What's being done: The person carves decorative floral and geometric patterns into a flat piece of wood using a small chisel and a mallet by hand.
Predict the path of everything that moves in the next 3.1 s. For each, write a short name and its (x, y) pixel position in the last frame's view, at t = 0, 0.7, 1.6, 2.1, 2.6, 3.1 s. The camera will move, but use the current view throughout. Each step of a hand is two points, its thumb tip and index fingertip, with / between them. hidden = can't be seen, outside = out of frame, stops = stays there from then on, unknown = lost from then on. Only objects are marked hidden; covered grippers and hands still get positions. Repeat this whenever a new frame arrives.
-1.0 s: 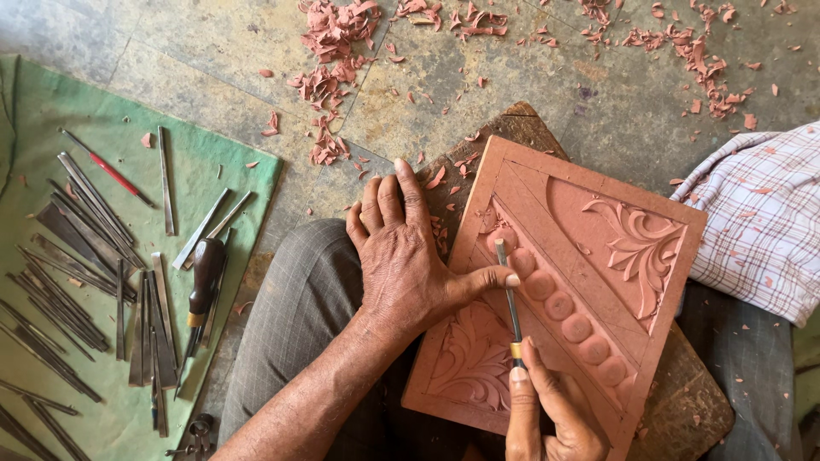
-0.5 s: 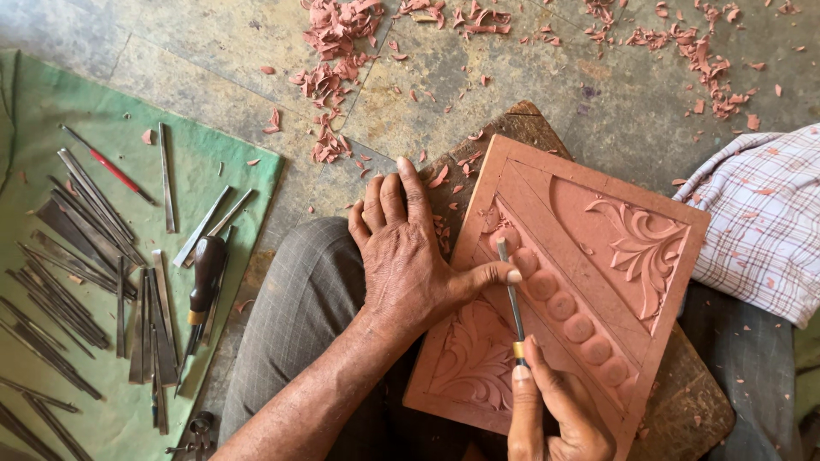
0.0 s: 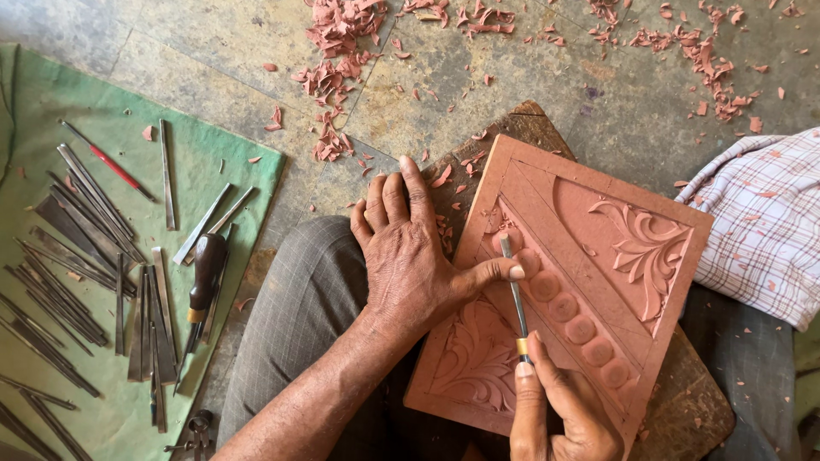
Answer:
small chisel with black handle and brass ferrule: (520, 318) (518, 310) (560, 310) (573, 293) (572, 294) (590, 324)
left hand: (521, 278)/(400, 162) (519, 271)/(397, 161) (515, 292)/(397, 169) (510, 287)/(397, 167) (447, 224)/(406, 158) (515, 267)/(491, 256)
right hand: (522, 366)/(532, 337) (520, 363)/(530, 332) (569, 358)/(578, 329) (577, 342)/(595, 313) (576, 344)/(596, 315) (589, 374)/(606, 340)

